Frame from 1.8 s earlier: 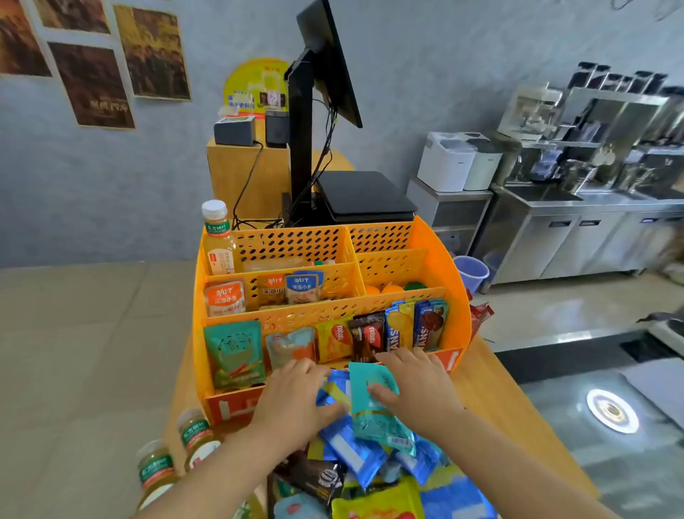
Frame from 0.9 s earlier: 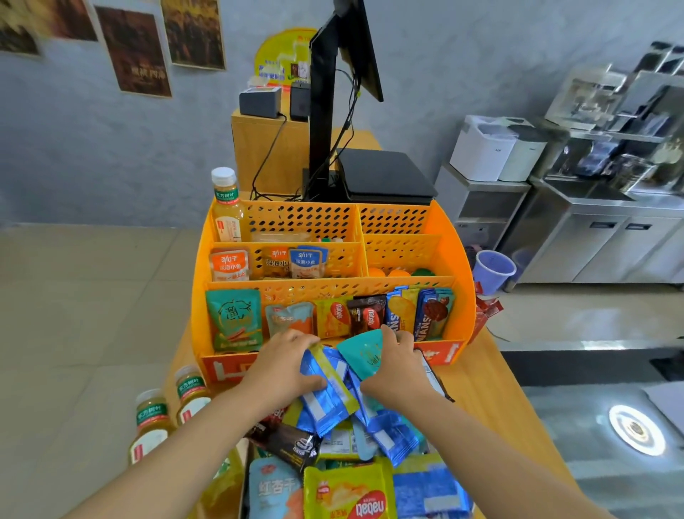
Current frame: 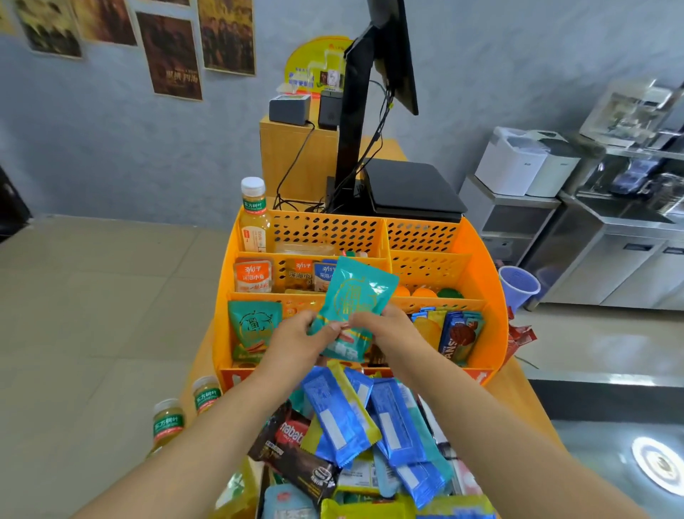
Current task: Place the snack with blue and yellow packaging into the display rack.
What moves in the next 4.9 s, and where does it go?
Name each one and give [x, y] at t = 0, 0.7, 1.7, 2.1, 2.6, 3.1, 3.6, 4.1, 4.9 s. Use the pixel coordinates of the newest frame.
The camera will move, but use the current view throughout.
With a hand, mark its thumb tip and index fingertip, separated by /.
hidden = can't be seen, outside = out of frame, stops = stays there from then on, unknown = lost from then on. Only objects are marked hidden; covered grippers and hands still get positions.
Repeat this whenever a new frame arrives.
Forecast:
teal snack pouch: [354, 306] [258, 335] stops
yellow and blue WANS packet: [341, 410] [341, 410] [341, 410] [348, 423] [352, 416] [341, 381] [358, 380] [397, 361] [415, 342]
blue chocolate WANS packets: [398, 425] [398, 425] [398, 425] [400, 421] [398, 430] [378, 427] [410, 376] [398, 363] [394, 343]
left hand: [337, 321]/[335, 323] [238, 335]/[239, 325] [299, 361]/[298, 345] [356, 401]/[326, 379] [353, 395]/[334, 383] [324, 349]/[329, 331] [310, 314]/[355, 333] [370, 321]/[394, 342] [373, 317]/[383, 325]
right hand: [346, 318]/[343, 311] [271, 349]/[270, 345] [314, 409]/[343, 361] [381, 371]/[408, 350] [389, 415]/[410, 363] [373, 464]/[389, 382] [406, 373]/[377, 361] [392, 355]/[372, 346] [394, 329]/[381, 328]

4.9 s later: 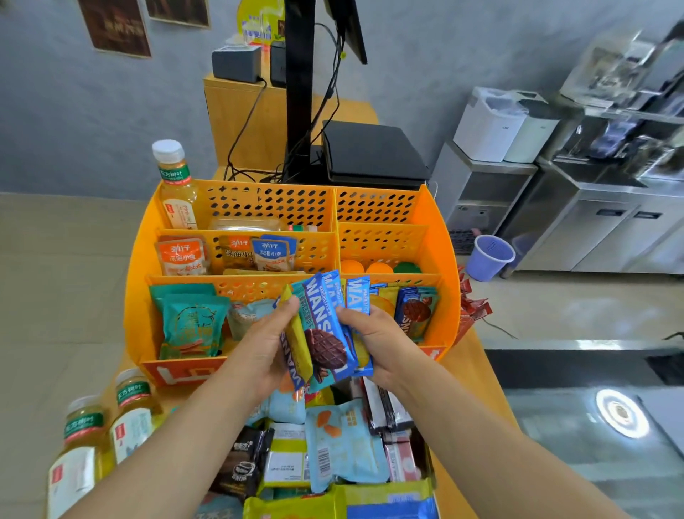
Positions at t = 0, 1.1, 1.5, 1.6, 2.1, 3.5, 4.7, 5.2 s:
yellow and blue WANS packet: [296, 340] [345, 319] [328, 318] [329, 318] [332, 319] [379, 280] [386, 316] [386, 316]
blue chocolate WANS packets: [329, 326] [371, 290] [415, 293] [419, 309] [399, 330] [420, 318] [425, 319] [419, 319]
left hand: [305, 300]/[321, 307] [332, 281]/[349, 287] [328, 284]/[321, 294] [332, 285]/[324, 293] [328, 320]/[320, 311] [379, 293]/[372, 271] [361, 322]/[357, 330] [355, 322]/[347, 334]
right hand: [331, 310]/[320, 310] [370, 311]/[384, 293] [426, 282]/[415, 255] [427, 292]/[401, 273] [410, 340]/[404, 316] [384, 285]/[386, 264] [429, 317]/[429, 316] [422, 300]/[422, 283]

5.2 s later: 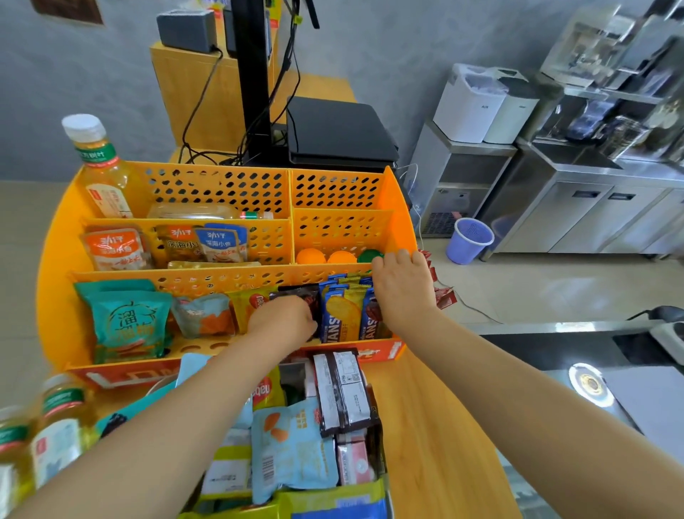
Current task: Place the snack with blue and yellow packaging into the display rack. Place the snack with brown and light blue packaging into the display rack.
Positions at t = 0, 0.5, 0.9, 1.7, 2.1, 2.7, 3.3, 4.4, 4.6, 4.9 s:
brown Nabati wafer packet: [343, 391] [326, 391] [349, 346] [299, 351] [294, 310] [298, 318] [291, 314] stops
light blue dried apricot pouch: [203, 375] [203, 375] [203, 375] [203, 375] [203, 375] [203, 375] [218, 391] [248, 346] [248, 345] [234, 324]
light blue dried apricot pouch: [292, 448] [292, 448] [292, 448] [292, 448] [292, 448] [292, 448] [290, 449] [250, 381] [257, 383] [239, 364]
left hand: [311, 316]/[303, 329] [263, 350]/[260, 349] [289, 339]/[285, 347] [291, 361]/[291, 339] [276, 307]/[282, 299] [285, 319]/[274, 329] [220, 397]/[218, 349] [226, 342]/[235, 337] [261, 385]/[236, 328] [243, 356]/[214, 296]
right hand: [383, 291]/[382, 273] [301, 388]/[347, 356] [347, 322]/[337, 335] [335, 333]/[342, 350] [305, 296]/[311, 286] [319, 318]/[317, 311] [288, 447]/[294, 395] [281, 350]/[272, 355] [274, 371]/[277, 358] [251, 372]/[261, 333]

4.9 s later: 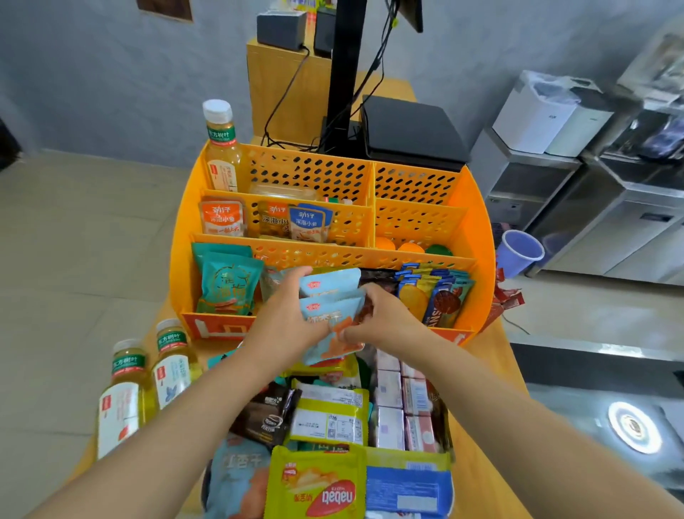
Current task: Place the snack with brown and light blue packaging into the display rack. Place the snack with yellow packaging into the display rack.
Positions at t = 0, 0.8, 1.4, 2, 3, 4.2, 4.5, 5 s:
light blue dried apricot pouch: [330, 291] [284, 280] [289, 284] [282, 285] stops
light blue dried apricot pouch: [332, 326] [279, 295] stops
yellow Nabati wafer packet: [326, 367] [326, 367] [326, 367] [327, 354] [399, 326] [382, 335] [382, 333] [387, 317]
yellow Nabati wafer packet: [329, 415] [329, 415] [329, 415] [329, 415] [340, 326] [381, 362] [384, 359] [395, 351]
yellow Nabati wafer packet: [315, 485] [315, 485] [315, 485] [315, 485] [315, 485] [319, 490] [326, 471] [352, 333]
left hand: [334, 321]/[313, 265] [264, 289]/[266, 274] [274, 294]/[277, 274] [313, 362]/[298, 325] [331, 319]/[342, 318] [342, 467]/[329, 434] [340, 455]/[331, 433] [336, 328]/[329, 331]
right hand: [338, 337]/[347, 304] [306, 304]/[315, 294] [318, 297]/[314, 300] [329, 347]/[351, 331] [406, 330]/[417, 312] [389, 362]/[395, 334] [392, 360]/[398, 332] [385, 348]/[386, 338]

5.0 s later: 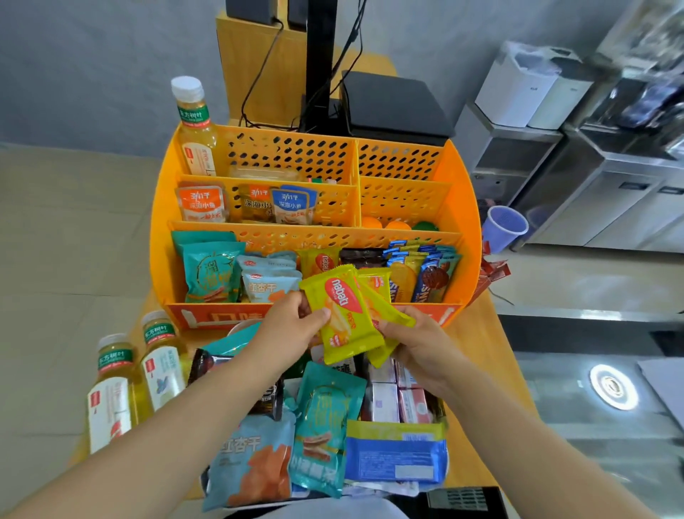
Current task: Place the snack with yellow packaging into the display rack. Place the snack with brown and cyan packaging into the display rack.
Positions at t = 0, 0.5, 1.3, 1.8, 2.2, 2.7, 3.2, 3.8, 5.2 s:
yellow Nabati wafer packet: [376, 294] [420, 292] [393, 295] [325, 259] [315, 265] [319, 262] stops
yellow Nabati wafer packet: [385, 326] [416, 306] [395, 304] [327, 270] [315, 273] [318, 270] stops
yellow Nabati wafer packet: [342, 312] [402, 331] [397, 319] [329, 281] [317, 287] [321, 285] stops
brown Nabati wafer packet: [235, 382] [235, 382] [235, 382] [235, 382] [235, 382] [235, 382] [235, 382] [241, 351] [370, 281]
left hand: [326, 308]/[319, 312] [387, 317]/[386, 290] [400, 330]/[383, 296] [315, 293]/[308, 254] [275, 286]/[273, 264] [311, 278]/[306, 261] [286, 280]/[287, 267] [233, 283]/[237, 290] [314, 293]/[318, 268]
right hand: [375, 325]/[376, 315] [408, 356]/[412, 308] [391, 331]/[401, 282] [334, 285]/[338, 255] [332, 278]/[335, 256] [340, 283]/[340, 264] [312, 302]/[318, 290] [254, 386]/[268, 332] [379, 276]/[385, 270]

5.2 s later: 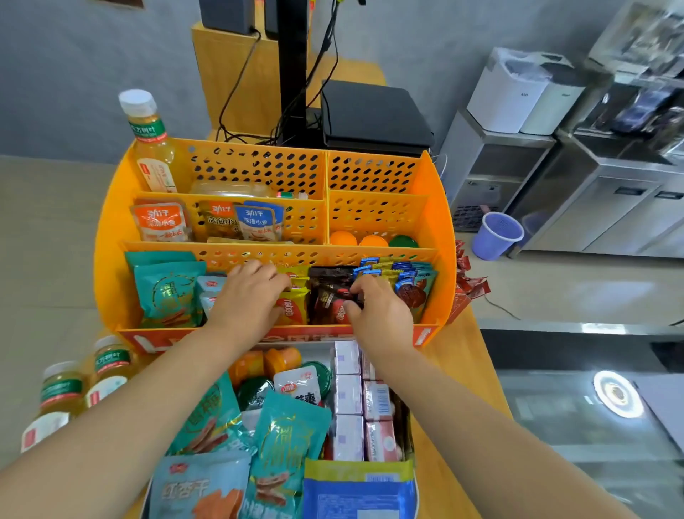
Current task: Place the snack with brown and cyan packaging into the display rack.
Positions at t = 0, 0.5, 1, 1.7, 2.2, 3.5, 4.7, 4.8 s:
teal snack pouch: [212, 419] [212, 419] [208, 404] [216, 372] [282, 362] [192, 296] [198, 303] [198, 301]
teal snack pouch: [285, 454] [285, 454] [282, 465] [284, 398] [291, 337] [166, 275] [172, 278] [171, 277]
left hand: [279, 315]/[284, 289] [286, 313]/[288, 282] [231, 344]/[225, 334] [201, 332]/[198, 334] [273, 320]/[269, 315] [168, 320]/[134, 259] [145, 322]/[142, 270] [144, 324]/[142, 268]
right hand: [347, 297]/[354, 290] [342, 296]/[351, 287] [281, 404]/[295, 394] [293, 335]/[294, 340] [280, 294]/[285, 306] [194, 313]/[210, 282] [215, 262]/[206, 274] [214, 263]/[206, 271]

